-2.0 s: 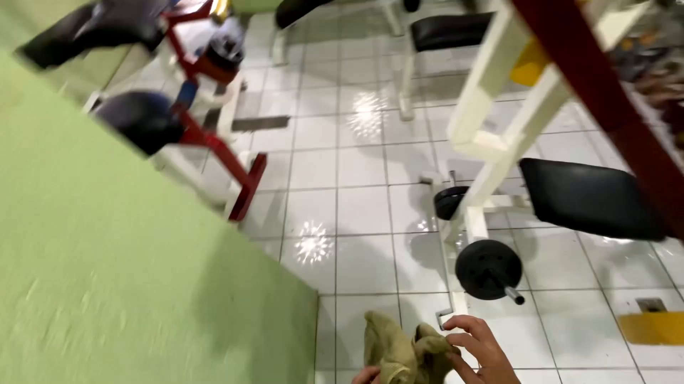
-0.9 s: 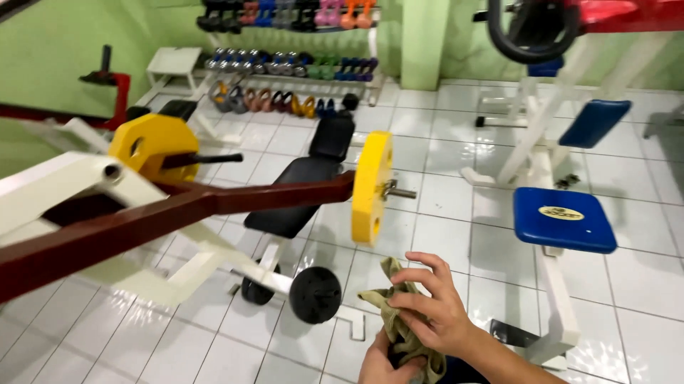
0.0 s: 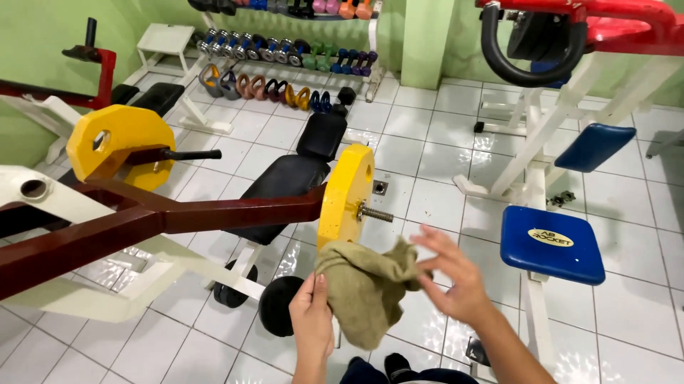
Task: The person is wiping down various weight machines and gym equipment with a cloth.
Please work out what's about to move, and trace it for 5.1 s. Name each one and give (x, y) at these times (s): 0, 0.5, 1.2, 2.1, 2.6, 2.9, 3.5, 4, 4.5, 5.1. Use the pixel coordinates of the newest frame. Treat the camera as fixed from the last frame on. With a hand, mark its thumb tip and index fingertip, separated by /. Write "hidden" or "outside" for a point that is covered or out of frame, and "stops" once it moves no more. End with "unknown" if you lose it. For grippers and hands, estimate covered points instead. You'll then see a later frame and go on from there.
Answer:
olive green cloth: (363, 286) (342, 265) (336, 172) (334, 151) (344, 144) (332, 159) (337, 151) (350, 143) (346, 149) (344, 155)
yellow weight plate: (346, 199) (346, 199) (346, 199) (322, 201) (332, 193) (328, 195) (329, 206) (338, 185) (336, 208) (331, 190)
left hand: (325, 280)/(330, 270) (315, 276)/(327, 264) (305, 222)/(297, 211) (310, 197)/(296, 185) (307, 213)/(308, 205) (304, 196)/(311, 192) (312, 210)/(312, 205) (315, 193)/(317, 192) (307, 238)/(311, 232) (318, 183)/(315, 178)
right hand: (419, 274)/(418, 272) (352, 304)/(364, 244) (350, 198)/(338, 161) (327, 174)/(329, 159) (344, 162)/(344, 146) (330, 197)/(324, 179) (341, 175)/(334, 157) (358, 154)/(353, 143) (354, 173)/(344, 155) (352, 177)/(338, 145)

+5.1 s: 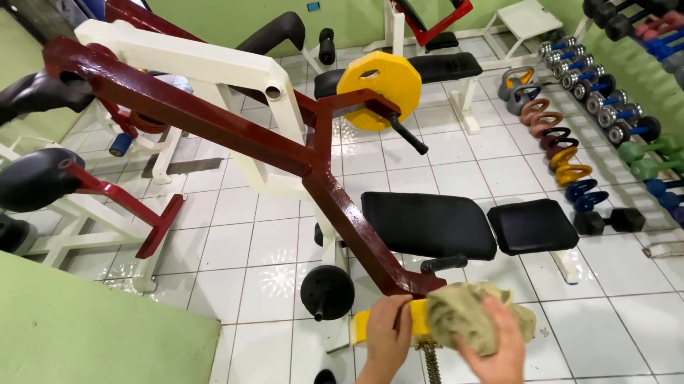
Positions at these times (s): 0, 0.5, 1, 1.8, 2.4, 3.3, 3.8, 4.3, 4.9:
olive green cloth: (472, 316) (451, 321) (440, 316) (449, 318) (460, 304) (455, 311) (452, 314) (473, 308) (472, 315)
yellow weight plate: (417, 321) (388, 321) (388, 320) (386, 317) (419, 320) (405, 320) (392, 317) (422, 322) (407, 323)
left hand: (405, 309)/(409, 301) (368, 313)/(376, 307) (378, 305)/(383, 296) (365, 297)/(375, 301) (419, 307)/(421, 292) (388, 302)/(395, 298) (356, 303)/(365, 303) (396, 313)/(397, 304) (348, 316)/(355, 308)
right hand: (452, 339)/(477, 303) (430, 349)/(446, 325) (417, 338)/(429, 307) (423, 343)/(433, 314) (444, 317)/(460, 290) (435, 339)/(442, 305) (432, 341)/(441, 305) (459, 328)/(476, 303) (455, 335)/(470, 308)

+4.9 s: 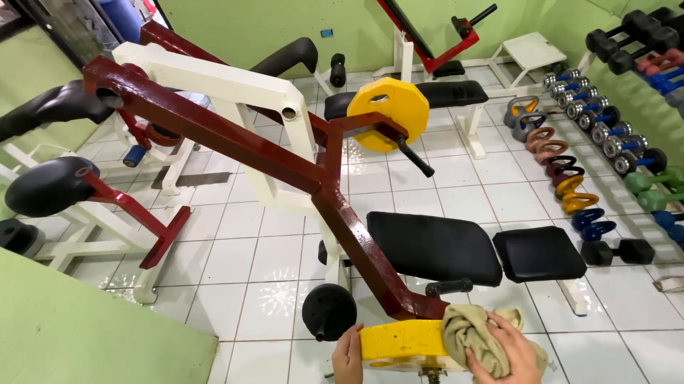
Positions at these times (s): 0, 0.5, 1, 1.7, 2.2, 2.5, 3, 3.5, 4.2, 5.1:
olive green cloth: (481, 337) (483, 335) (452, 341) (455, 338) (451, 337) (464, 341) (445, 342) (439, 344) (436, 341) (456, 341)
yellow weight plate: (415, 343) (429, 342) (387, 341) (401, 342) (393, 344) (401, 347) (389, 343) (381, 335) (405, 340) (400, 344)
left hand: (354, 333)/(361, 326) (399, 328)/(404, 315) (357, 331)/(369, 322) (387, 337)/(390, 319) (379, 338)/(384, 322) (365, 340)/(372, 327) (387, 329)/(391, 309) (371, 334)/(376, 316) (381, 335)/(384, 312) (379, 333)/(384, 319)
right hand: (463, 358)/(479, 330) (472, 358)/(485, 329) (434, 363)/(435, 334) (438, 365)/(445, 329) (433, 367)/(438, 330) (452, 353)/(448, 333) (432, 362)/(429, 333) (422, 363)/(425, 336) (408, 373)/(405, 343) (437, 372)/(441, 331)

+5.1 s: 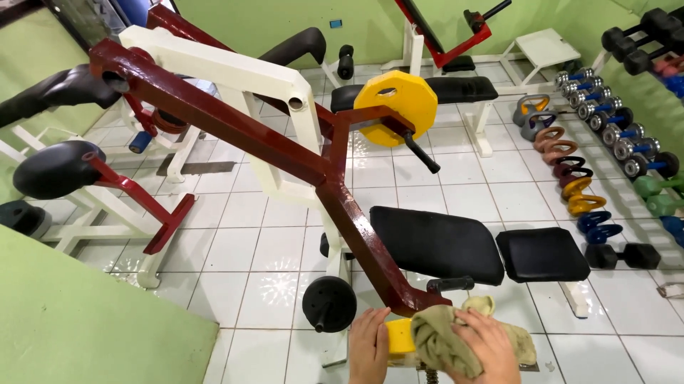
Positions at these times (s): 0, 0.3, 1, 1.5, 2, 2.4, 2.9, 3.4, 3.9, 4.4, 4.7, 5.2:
olive green cloth: (460, 337) (455, 330) (449, 332) (465, 330) (475, 336) (453, 334) (486, 322) (488, 335) (456, 334) (488, 319) (463, 329) (468, 325)
yellow weight plate: (403, 338) (406, 342) (395, 337) (411, 337) (419, 337) (394, 331) (431, 335) (421, 337) (413, 342) (434, 338) (414, 338) (416, 341)
left hand: (383, 326)/(388, 312) (396, 320)/(400, 310) (380, 320)/(391, 317) (376, 311)/(389, 310) (388, 313)/(397, 320) (365, 311)/(376, 316) (414, 325)/(413, 311) (374, 328)/(380, 316) (410, 317)/(416, 315) (410, 318)/(413, 312) (391, 323)/(397, 316) (368, 320)/(378, 319)
right hand: (439, 367)/(445, 327) (440, 354)/(448, 321) (437, 358)/(440, 324) (451, 347)/(463, 321) (473, 351)/(472, 334) (439, 361)/(448, 329) (482, 334)/(503, 322) (480, 348)/(491, 325) (437, 358)/(448, 325) (483, 330)/(496, 312) (450, 340)/(461, 315) (456, 343)/(467, 319)

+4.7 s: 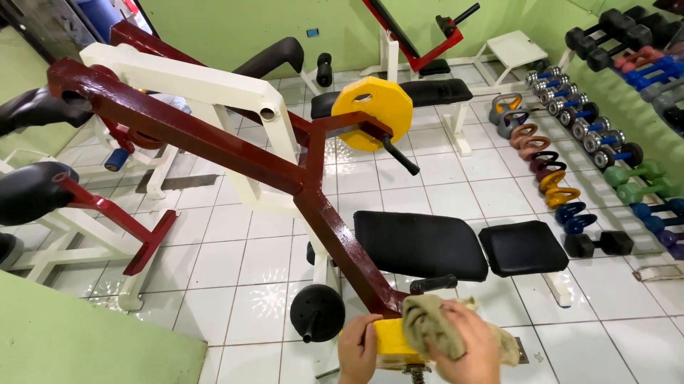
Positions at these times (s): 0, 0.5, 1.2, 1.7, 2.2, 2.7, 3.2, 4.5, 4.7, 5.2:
olive green cloth: (445, 329) (450, 325) (474, 318) (459, 337) (450, 328) (481, 317) (450, 330) (486, 326) (446, 327) (478, 327)
yellow weight plate: (398, 341) (401, 344) (418, 342) (398, 340) (399, 338) (413, 339) (399, 343) (419, 339) (401, 341) (407, 342)
left hand: (374, 327)/(380, 320) (353, 326)/(363, 324) (387, 325)/(393, 321) (365, 321)/(373, 323) (375, 328)/(380, 322) (351, 322)/(361, 324) (363, 326)/(370, 327) (380, 320)/(385, 321) (385, 319)/(389, 320) (349, 320)/(359, 325)
right hand: (433, 341)/(443, 315) (440, 343)/(449, 318) (469, 331)/(483, 313) (450, 352)/(451, 334) (438, 349)/(450, 321) (470, 333)/(489, 313) (437, 350)/(449, 321) (480, 336)/(499, 320) (435, 345)/(450, 319) (469, 344)/(482, 324)

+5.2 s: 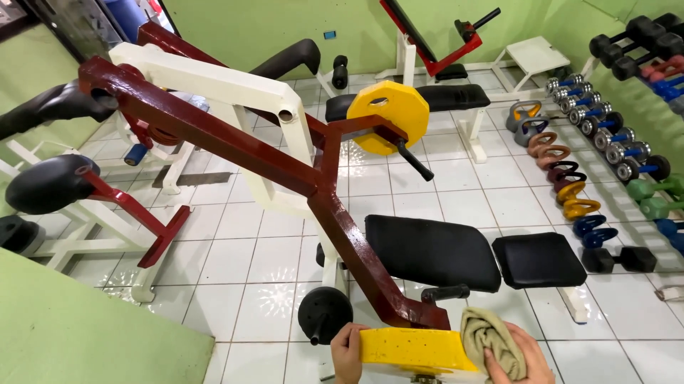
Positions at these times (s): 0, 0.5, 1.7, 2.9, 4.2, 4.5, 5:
olive green cloth: (492, 341) (463, 335) (458, 339) (449, 344) (450, 339) (458, 338) (490, 337)
yellow weight plate: (417, 352) (415, 351) (414, 353) (398, 353) (400, 350) (402, 346) (412, 343)
left hand: (358, 327)/(369, 332) (390, 329)/(395, 332) (395, 331)/(398, 334) (383, 332)/(390, 334) (392, 335)/(398, 334) (384, 338)/(391, 333) (357, 332)/(367, 334)
right hand: (481, 358)/(496, 338) (454, 356)/(473, 325) (444, 357)/(461, 327) (443, 351)/(439, 334) (444, 338)/(444, 325) (459, 345)/(456, 335) (490, 347)/(493, 327)

